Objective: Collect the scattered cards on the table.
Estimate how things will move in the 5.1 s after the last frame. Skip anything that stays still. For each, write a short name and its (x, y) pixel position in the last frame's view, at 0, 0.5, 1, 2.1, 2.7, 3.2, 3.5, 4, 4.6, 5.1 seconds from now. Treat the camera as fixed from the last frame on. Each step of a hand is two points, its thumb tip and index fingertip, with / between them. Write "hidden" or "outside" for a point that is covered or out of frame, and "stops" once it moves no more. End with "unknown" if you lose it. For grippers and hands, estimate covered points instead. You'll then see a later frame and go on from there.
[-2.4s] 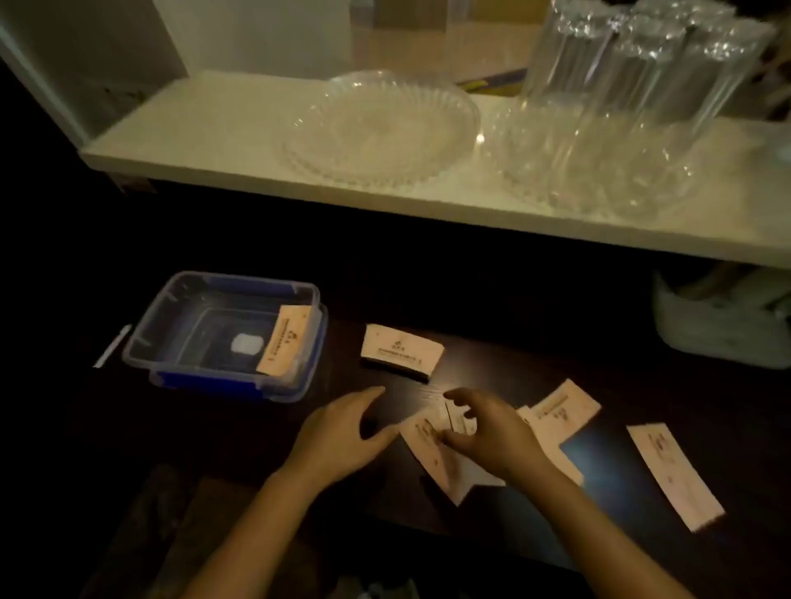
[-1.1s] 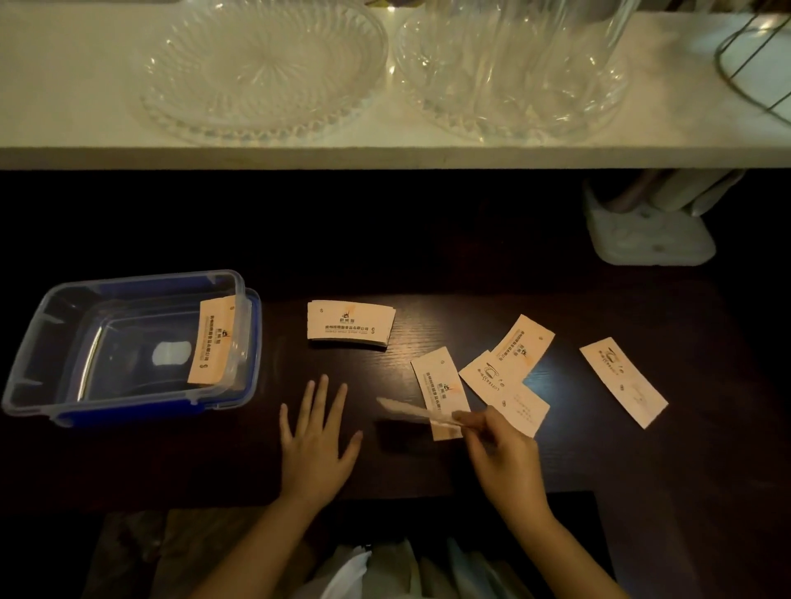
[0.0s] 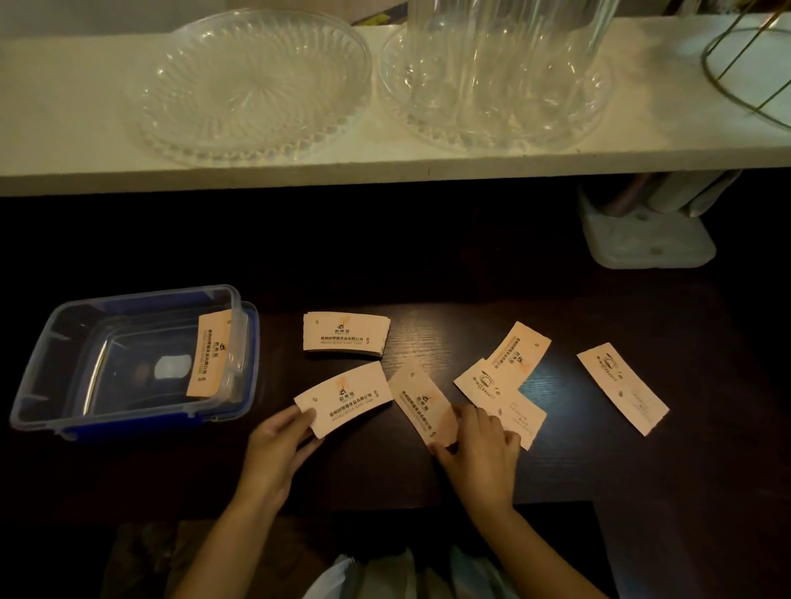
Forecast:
tan printed card: (345, 399) (391, 389) hidden hidden hidden hidden hidden hidden hidden hidden
tan printed card: (425, 406) (449, 401) (436, 413) hidden hidden hidden hidden hidden hidden hidden
tan printed card: (502, 403) (502, 403) (502, 403) (453, 406) (460, 410) (401, 406) (402, 401) (428, 395) hidden hidden
tan printed card: (517, 357) (517, 357) (517, 357) (517, 357) (517, 357) (512, 365) (530, 360) (491, 403) (460, 414) (462, 399)
tan printed card: (623, 388) (623, 388) (623, 388) (623, 388) (623, 388) (623, 388) (623, 388) (623, 388) (617, 385) (602, 385)
left hand: (313, 412)/(316, 400) (361, 401)/(368, 390) (395, 415)/(401, 397) (407, 412)/(412, 395) (417, 419)/(416, 397) (366, 427)/(359, 406) (367, 422)/(360, 401) (422, 408)/(420, 385) (418, 424)/(407, 402) (423, 413)/(409, 391)
right hand: (434, 438)/(451, 409) (489, 382)/(486, 402) (478, 405)/(473, 414) (497, 446)/(483, 403) (500, 404)/(500, 390) (507, 368)/(549, 336) (543, 355)/(555, 339) (467, 378)/(462, 370) (599, 406)/(637, 372) (612, 401)/(616, 392)

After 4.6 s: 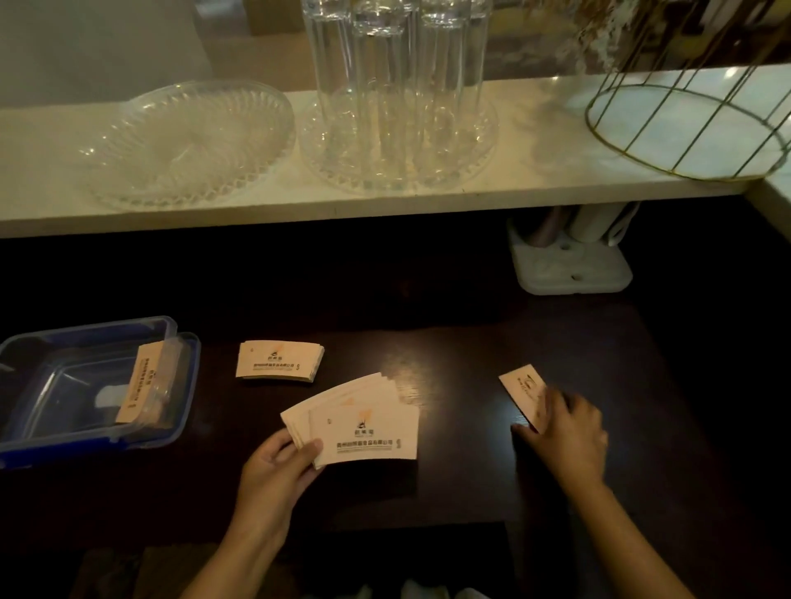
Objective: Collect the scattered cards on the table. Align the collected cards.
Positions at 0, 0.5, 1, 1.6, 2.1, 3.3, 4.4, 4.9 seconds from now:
tan printed card: (363, 432) (369, 419) (345, 416) hidden hidden hidden hidden hidden
tan printed card: (536, 405) (521, 405) (410, 422) (367, 446) (359, 421) (284, 363) hidden hidden
stack of tan printed cards: (279, 361) (279, 361) (279, 361) (279, 361) (279, 361) (285, 368) (309, 400) (310, 396)
left hand: (320, 442)/(314, 422) (328, 432)/(321, 412) (333, 433)/(329, 411) (328, 446)/(323, 423) (322, 393)/(337, 394) (252, 363)/(241, 338) (267, 377)/(277, 377) (269, 384)/(281, 364)
right hand: (515, 425)/(551, 391) (524, 420)/(530, 411) (437, 400)/(425, 397) (385, 441)/(414, 364) (384, 421)/(375, 378) (298, 366)/(331, 340) (339, 425)/(337, 372) (322, 412)/(350, 358)

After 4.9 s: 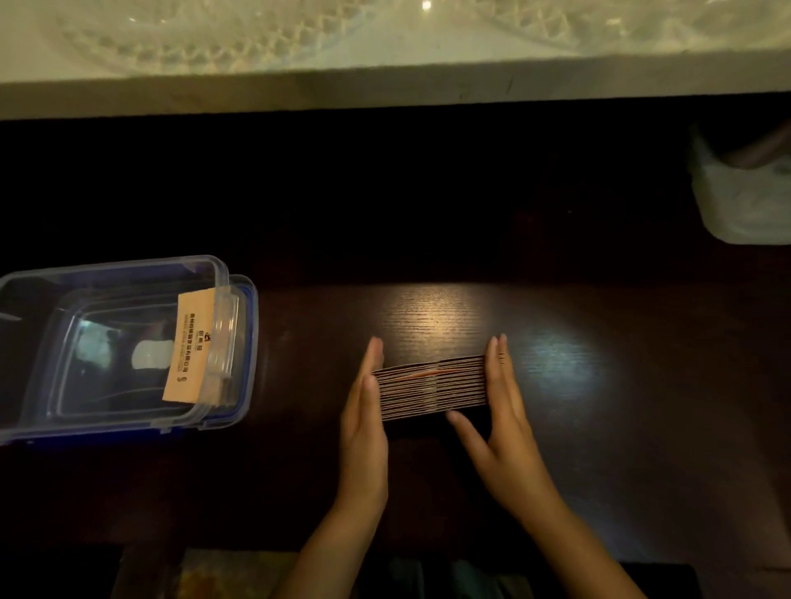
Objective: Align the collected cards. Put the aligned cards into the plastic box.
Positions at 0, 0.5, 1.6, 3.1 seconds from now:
tan printed card: hidden hidden (391, 435) (158, 347)
stack of tan printed cards: (431, 388) (424, 385) (392, 441) (150, 347)
left hand: (379, 374)/(384, 337) (407, 385)/(380, 339) (363, 422)/(355, 392) (141, 348)/(146, 330)
right hand: (444, 407)/(490, 336) (449, 406)/(476, 338) (399, 424)/(398, 393) (169, 394)/(202, 364)

